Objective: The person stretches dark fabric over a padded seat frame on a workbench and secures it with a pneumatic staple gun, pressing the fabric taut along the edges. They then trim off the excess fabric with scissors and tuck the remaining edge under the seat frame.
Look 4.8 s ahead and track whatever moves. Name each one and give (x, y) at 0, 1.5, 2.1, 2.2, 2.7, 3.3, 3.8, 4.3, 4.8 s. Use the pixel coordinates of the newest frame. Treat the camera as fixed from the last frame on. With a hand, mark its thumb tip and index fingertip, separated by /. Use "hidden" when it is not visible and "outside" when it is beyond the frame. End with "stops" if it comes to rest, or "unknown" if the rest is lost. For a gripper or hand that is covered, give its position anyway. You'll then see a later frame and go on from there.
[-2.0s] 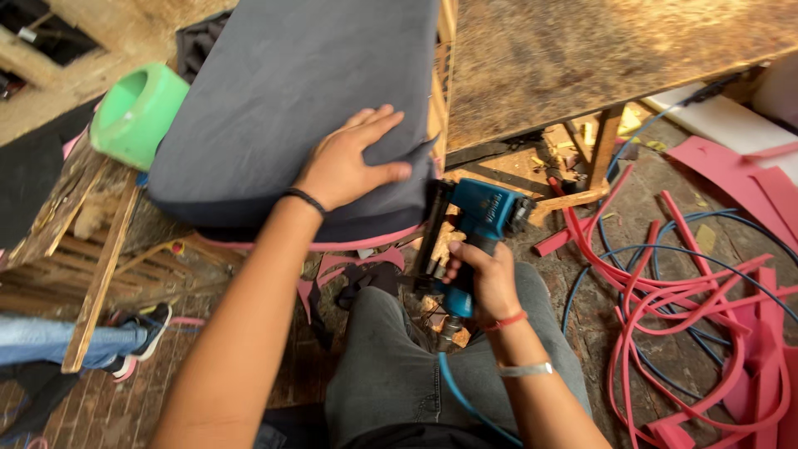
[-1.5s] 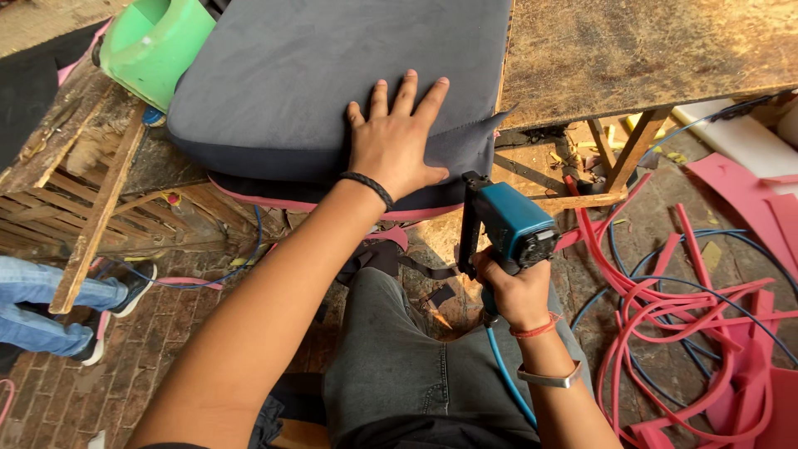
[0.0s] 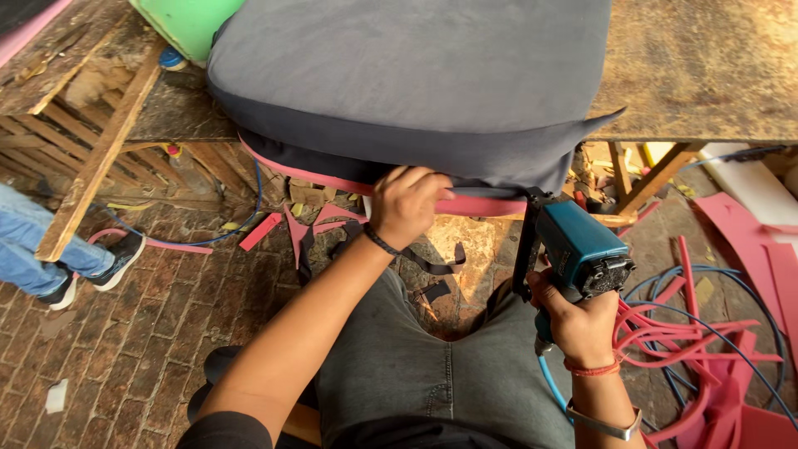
blue pneumatic staple gun: (570, 256) (545, 237) (522, 242) (514, 239) (497, 229) (500, 231) (427, 219) (516, 246) (510, 251)
left hand: (452, 186)/(450, 187) (499, 209)/(499, 205) (461, 199)/(481, 184) (462, 201)/(485, 183) (465, 210)/(478, 190) (429, 219)/(422, 163) (428, 209)/(424, 184) (469, 221)/(473, 170) (449, 224)/(458, 173)
right hand: (535, 278)/(547, 263) (529, 267)/(544, 257) (520, 280)/(529, 235) (517, 280)/(530, 234) (502, 274)/(520, 229) (504, 276)/(518, 220) (442, 257)/(450, 211) (513, 285)/(521, 250) (506, 289)/(513, 254)

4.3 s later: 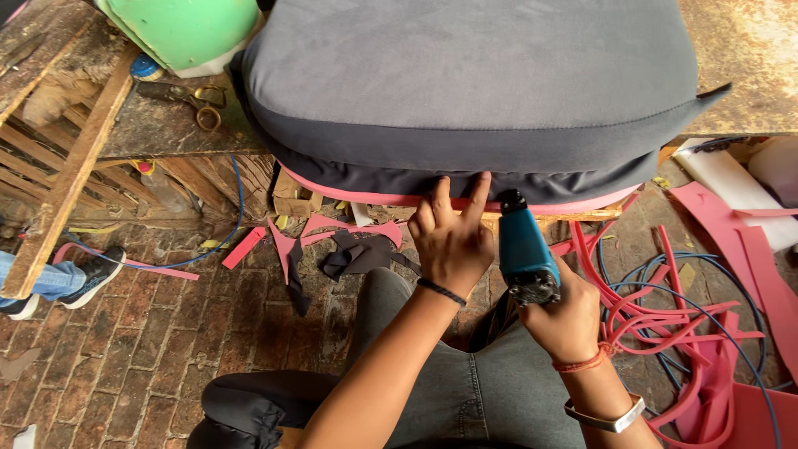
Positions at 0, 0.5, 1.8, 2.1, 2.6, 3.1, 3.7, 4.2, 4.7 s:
blue pneumatic staple gun: (526, 249) (520, 254) (720, 204) (685, 139) (634, 149) (590, 144) (567, 116) (587, 165) (570, 212)
left hand: (477, 226)/(480, 175) (456, 231)/(464, 179) (622, 153)/(647, 107) (617, 157)/(626, 114) (584, 157)/(595, 134) (521, 177)/(521, 155) (523, 167)/(502, 98) (516, 153)/(498, 99) (511, 147)/(498, 97)
right hand: (525, 289)/(532, 253) (519, 293)/(524, 258) (659, 215)/(660, 214) (635, 153)/(641, 140) (590, 167)/(592, 157) (542, 171)/(549, 151) (523, 154)/(540, 141) (552, 182)/(552, 185) (560, 221)/(536, 198)

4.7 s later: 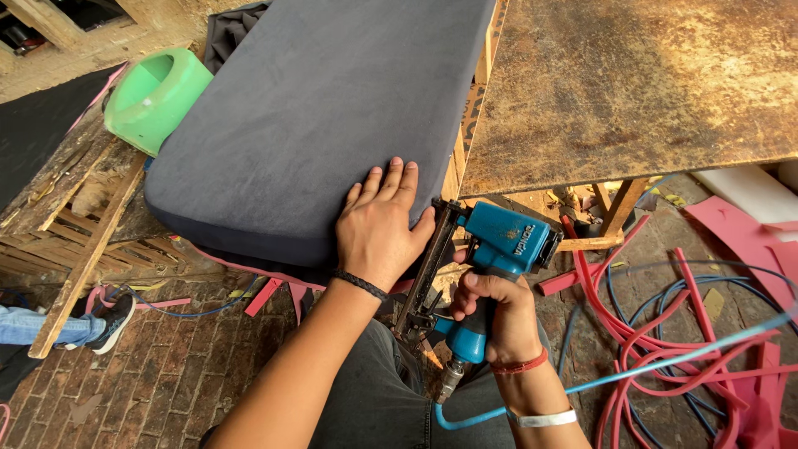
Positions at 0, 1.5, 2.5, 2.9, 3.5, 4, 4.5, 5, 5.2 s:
blue pneumatic staple gun: (484, 264) (491, 302) (464, 309) (459, 316) (449, 319) (388, 123) (348, 141) stops
left hand: (426, 207)/(409, 163) (403, 235)/(390, 193) (405, 254)/(388, 204) (394, 255)/(388, 205) (380, 249)/(387, 207) (390, 254)/(390, 208) (391, 258)/(390, 214) (389, 261)/(385, 216) (390, 262)/(384, 217)
right hand: (470, 275)/(456, 252) (481, 309)/(466, 282) (456, 314)/(451, 284) (448, 327)/(446, 299) (438, 337)/(441, 303) (419, 149)/(386, 86) (459, 217)/(474, 201) (453, 253)/(471, 246) (433, 259)/(439, 250)

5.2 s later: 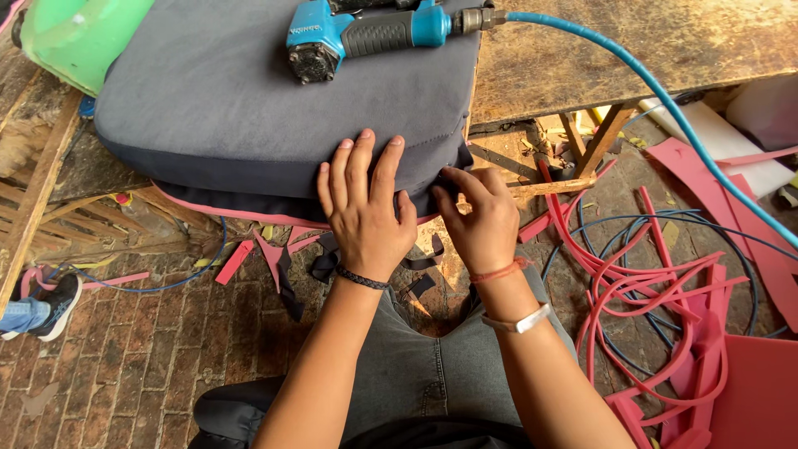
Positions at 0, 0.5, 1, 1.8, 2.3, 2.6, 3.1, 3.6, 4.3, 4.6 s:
left hand: (398, 193)/(395, 138) (401, 194)/(398, 138) (401, 193)/(399, 138) (399, 208)/(387, 159) unknown
right hand: (445, 187)/(453, 176) (447, 183)/(454, 171) (450, 185)/(456, 179) (468, 272)/(461, 276) unknown

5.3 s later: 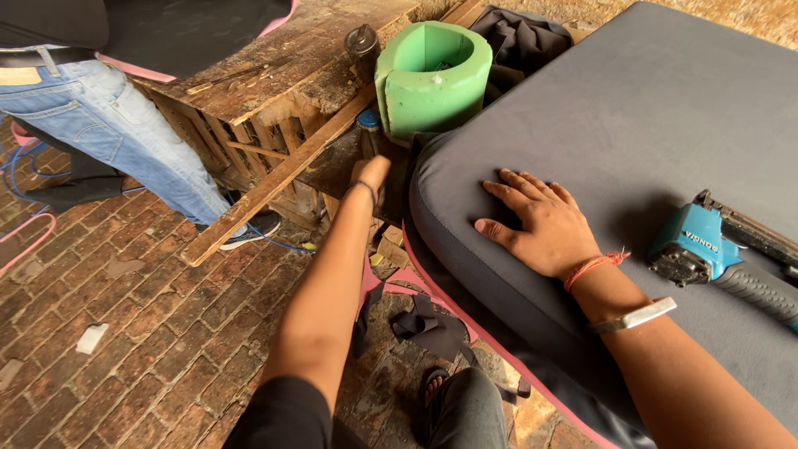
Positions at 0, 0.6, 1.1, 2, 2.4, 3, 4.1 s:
large brass-handled scissors: (369, 150) (415, 397) outside outside outside outside outside
left hand: (394, 161)/(383, 166) (431, 380)/(423, 390) outside (705, 440)/outside (703, 444)/outside outside outside
right hand: (481, 225)/(489, 183) (511, 361)/(497, 350) outside outside outside outside outside

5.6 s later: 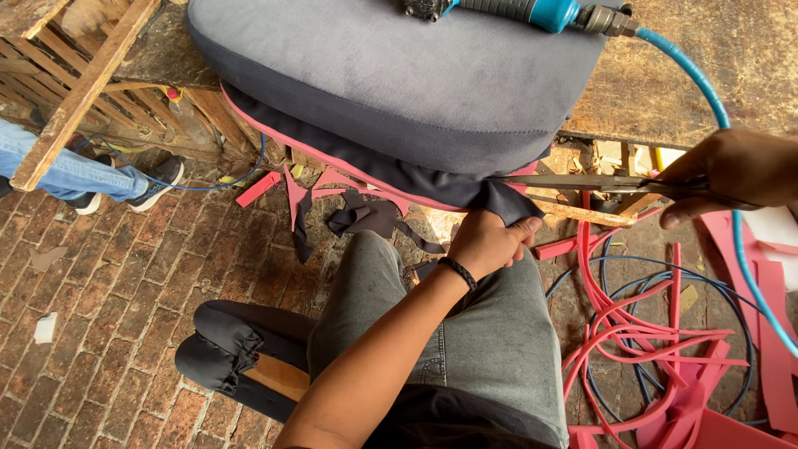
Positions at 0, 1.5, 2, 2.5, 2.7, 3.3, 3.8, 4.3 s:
large brass-handled scissors: (617, 185) (604, 218) (504, 192) (423, 159) (423, 158) (380, 139) (313, 113) (362, 195)
dark excess fabric strip: (468, 193) (457, 185) (425, 176) (402, 164) (382, 154) (349, 157) (309, 153) (278, 144)
left hand: (541, 220)/(522, 247) (498, 214)/(479, 234) (489, 235)/(479, 242) (465, 235)/(454, 244) (367, 144)/(376, 169) (362, 160)/(359, 162) (343, 191)/(337, 192) (315, 168)/(324, 155)
right hand: (678, 220)/(675, 200) (629, 268)/(649, 259) (520, 234)/(555, 244) (429, 200)/(474, 212) (426, 198)/(476, 216) (383, 177)/(439, 192) (314, 143)/(354, 160) (369, 244)/(390, 249)

